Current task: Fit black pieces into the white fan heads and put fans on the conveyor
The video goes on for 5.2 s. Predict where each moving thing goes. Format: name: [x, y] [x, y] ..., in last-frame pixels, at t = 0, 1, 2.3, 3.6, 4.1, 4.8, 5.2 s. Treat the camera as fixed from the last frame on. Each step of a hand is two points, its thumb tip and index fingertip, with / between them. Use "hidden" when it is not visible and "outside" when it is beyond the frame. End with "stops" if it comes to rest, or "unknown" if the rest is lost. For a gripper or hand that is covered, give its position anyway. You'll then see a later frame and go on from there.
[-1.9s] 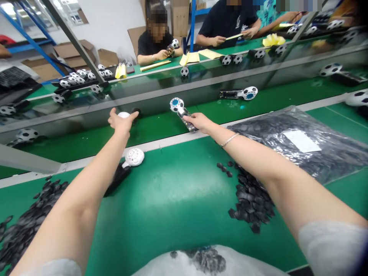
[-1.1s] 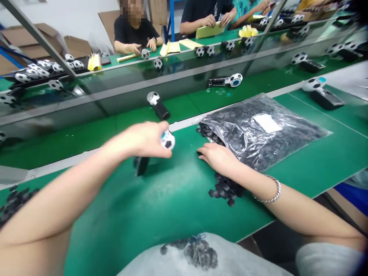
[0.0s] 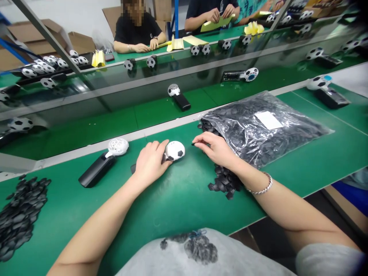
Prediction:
left hand: [169, 161]/[168, 142] [183, 166]/[177, 148] [167, 160]/[178, 145] [168, 157]/[181, 145] [168, 159]/[181, 146] [171, 162]/[181, 145] [187, 167]/[180, 146]
right hand: [197, 143]/[194, 144] [183, 163]/[185, 160] [204, 151]/[203, 150] [194, 157]/[189, 156] [191, 160]/[186, 161] [191, 163]/[188, 162] [187, 161]/[188, 163]

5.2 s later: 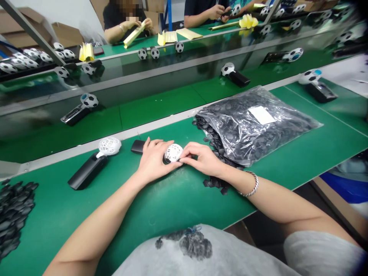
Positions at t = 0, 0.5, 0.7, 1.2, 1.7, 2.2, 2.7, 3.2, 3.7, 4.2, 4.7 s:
left hand: [182, 165]/[175, 143] [180, 165]/[176, 145] [183, 164]/[176, 147] [181, 168]/[179, 149] [181, 170]/[181, 151] [179, 168]/[184, 154] [174, 171]/[175, 148] [175, 166]/[175, 146] [173, 167]/[177, 148] [177, 164]/[179, 150] [177, 163]/[178, 149]
right hand: [181, 159]/[182, 160] [193, 146]/[194, 147] [207, 140]/[207, 142] [188, 155]/[186, 154] [180, 165]/[181, 165] [181, 165]/[187, 160] [208, 152]/[204, 154] [186, 153]/[181, 154] [180, 159]/[179, 159] stops

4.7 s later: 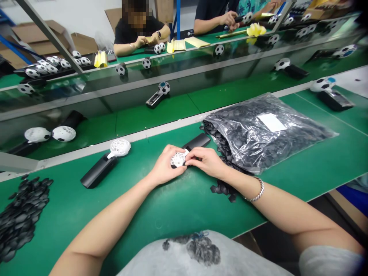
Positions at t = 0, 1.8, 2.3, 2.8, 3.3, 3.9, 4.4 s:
soccer-ball handheld fan with black handle: [183, 155] [122, 105] [131, 105] stops
soccer-ball handheld fan with black handle: [67, 128] [67, 128] [63, 107] [176, 156] [177, 151] [176, 167] [181, 161]
left hand: [183, 167]/[185, 152] [140, 115]/[131, 107] [106, 120]/[94, 108] [184, 161]/[181, 139] [178, 162]/[181, 138] [169, 178]/[176, 159] [179, 171]/[181, 148]
right hand: [184, 162]/[186, 162] [214, 157]/[211, 152] unknown

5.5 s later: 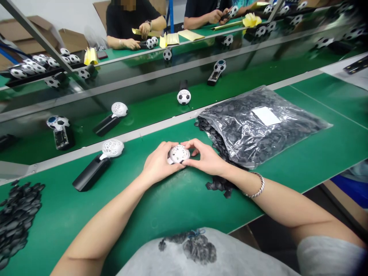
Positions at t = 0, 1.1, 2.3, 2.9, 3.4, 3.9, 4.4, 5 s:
soccer-ball handheld fan with black handle: [176, 155] [173, 153] [173, 152] [173, 152] [174, 152] [173, 152] [172, 151] [170, 149]
left hand: [184, 164]/[179, 146] [166, 157]/[182, 143] [185, 164]/[180, 143] [185, 164]/[181, 143] [185, 161]/[181, 144] [184, 161]/[181, 144] [181, 164]/[180, 144] [177, 165]/[177, 143]
right hand: [182, 163]/[184, 150] [190, 158]/[187, 158] [186, 159]/[186, 160] [184, 158]/[182, 158] [182, 158]/[182, 146] [182, 159]/[180, 147] [215, 132]/[212, 130] [200, 144]/[197, 146]

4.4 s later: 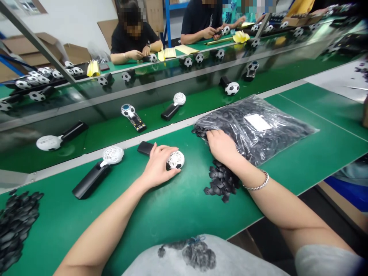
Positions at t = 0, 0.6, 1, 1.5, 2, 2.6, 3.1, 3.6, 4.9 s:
left hand: [179, 170]/[178, 151] [176, 171]/[175, 150] [171, 171]/[178, 152] [172, 171]/[179, 154] [181, 171]/[179, 154] [180, 172]/[182, 159] [176, 170]/[174, 150] [169, 169]/[175, 151] [179, 167]/[180, 155]
right hand: [211, 138]/[209, 137] [198, 150]/[195, 152] [190, 155]/[185, 155] [185, 160]/[181, 158] [180, 165]/[180, 165] [184, 153]/[186, 152] [192, 147]/[189, 146] [192, 155]/[189, 157] [179, 163]/[180, 162]

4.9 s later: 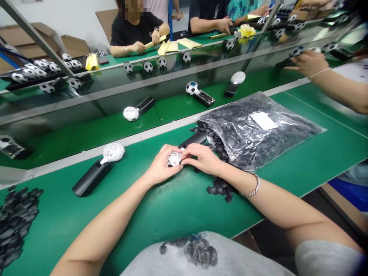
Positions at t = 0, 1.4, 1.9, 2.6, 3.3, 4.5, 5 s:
soccer-ball handheld fan with black handle: [179, 155] [117, 120] [124, 120] stops
soccer-ball handheld fan with black handle: [137, 110] [137, 110] [137, 110] [152, 113] [172, 152] [180, 155] [176, 156]
left hand: [182, 165]/[182, 153] [123, 122]/[118, 118] [136, 115]/[124, 103] [164, 117]/[162, 95] [169, 167]/[170, 148] [188, 164]/[183, 147] [175, 162]/[182, 144]
right hand: [182, 161]/[183, 160] [194, 172]/[189, 168] [195, 172]/[189, 168] [198, 162]/[192, 161] [197, 149]/[192, 149] [187, 163]/[191, 154] [198, 154]/[197, 151]

